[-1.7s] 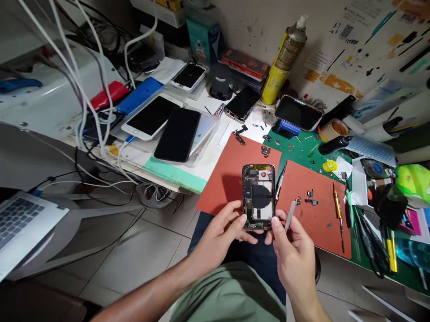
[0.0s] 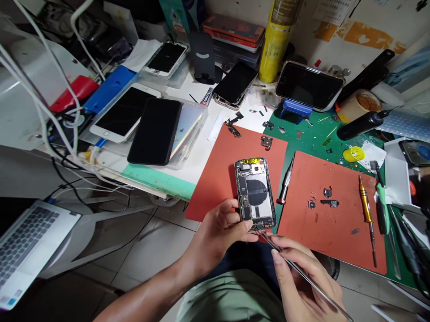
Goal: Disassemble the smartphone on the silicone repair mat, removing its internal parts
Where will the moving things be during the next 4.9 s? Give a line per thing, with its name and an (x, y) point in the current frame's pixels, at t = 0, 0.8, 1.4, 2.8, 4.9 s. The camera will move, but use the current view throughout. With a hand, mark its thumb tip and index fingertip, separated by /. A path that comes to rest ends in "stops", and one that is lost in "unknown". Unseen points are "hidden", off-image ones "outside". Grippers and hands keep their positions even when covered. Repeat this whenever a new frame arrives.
metal tweezers: (304, 276) (286, 278) (257, 245) (257, 245) hidden
right hand: (277, 253)/(277, 257) (272, 260)/(267, 264) (257, 267)/(249, 271) (261, 265)/(248, 270) (312, 295)/(290, 276)

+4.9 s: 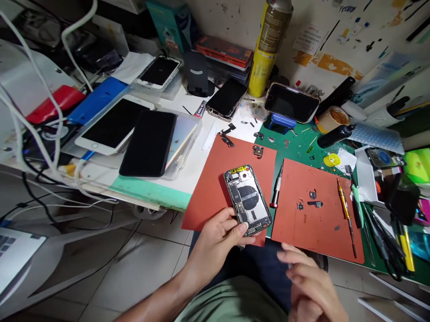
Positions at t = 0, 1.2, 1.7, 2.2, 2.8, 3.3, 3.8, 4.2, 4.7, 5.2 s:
metal tweezers: hidden (258, 236) (291, 232) (279, 225) (281, 235) (292, 242) (306, 251) (287, 247) (278, 232) (277, 226)
left hand: (252, 222)/(252, 216) (255, 228)/(256, 218) (256, 227)/(255, 220) (236, 230)/(235, 219) (216, 241)/(224, 239) (205, 236)/(223, 228) (225, 235)/(232, 229) (226, 227)/(236, 226) (229, 224)/(231, 230) (229, 223)/(231, 231)
right hand: (305, 286)/(286, 272) (263, 228)/(252, 224) (277, 226)/(274, 222) (262, 222)/(256, 230) (270, 230)/(267, 239) unknown

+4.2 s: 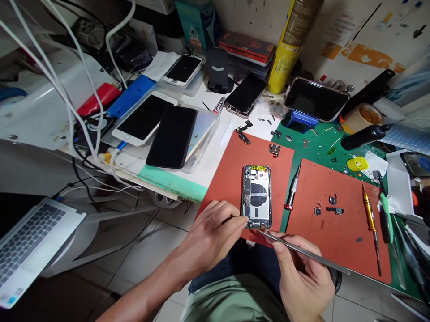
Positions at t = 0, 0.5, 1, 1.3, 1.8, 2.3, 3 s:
metal tweezers: (302, 251) (293, 235) (292, 229) (283, 214) (284, 215) (285, 217) (277, 214)
right hand: (275, 244)/(284, 241) (269, 230)/(277, 228) (269, 225)/(276, 223) (267, 212)/(270, 214) (270, 214)/(270, 215) (270, 216)/(271, 216) (271, 220)/(268, 242)

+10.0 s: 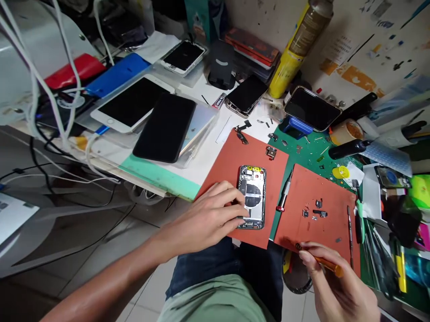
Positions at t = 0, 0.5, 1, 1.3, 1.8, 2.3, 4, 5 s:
gold-handled precision tool: (322, 262) (285, 250) (286, 244) (284, 244) (275, 236) (267, 232) (281, 241) (289, 238)
left hand: (241, 217)/(246, 219) (236, 216)/(252, 214) (244, 219)/(255, 219) (243, 219)/(252, 220) (243, 217)/(245, 225) (242, 217)/(248, 223) (241, 219)/(248, 222) (247, 230)/(251, 223)
right hand: (309, 259)/(314, 257) (280, 249)/(286, 242) (281, 244)/(285, 233) (279, 242)/(282, 232) (272, 237)/(267, 232) (275, 240)/(266, 242) (269, 241)/(273, 239) (284, 238)/(284, 237)

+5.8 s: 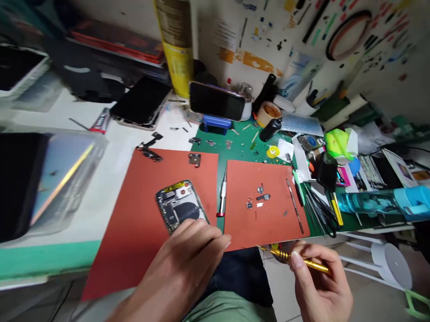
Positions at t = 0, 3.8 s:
opened smartphone chassis: (183, 211) (160, 253)
large black smartphone: (20, 183) (122, 278)
left hand: (220, 243)/(231, 249) (101, 302)/(39, 275)
right hand: (292, 256)/(301, 257) (122, 284)/(120, 251)

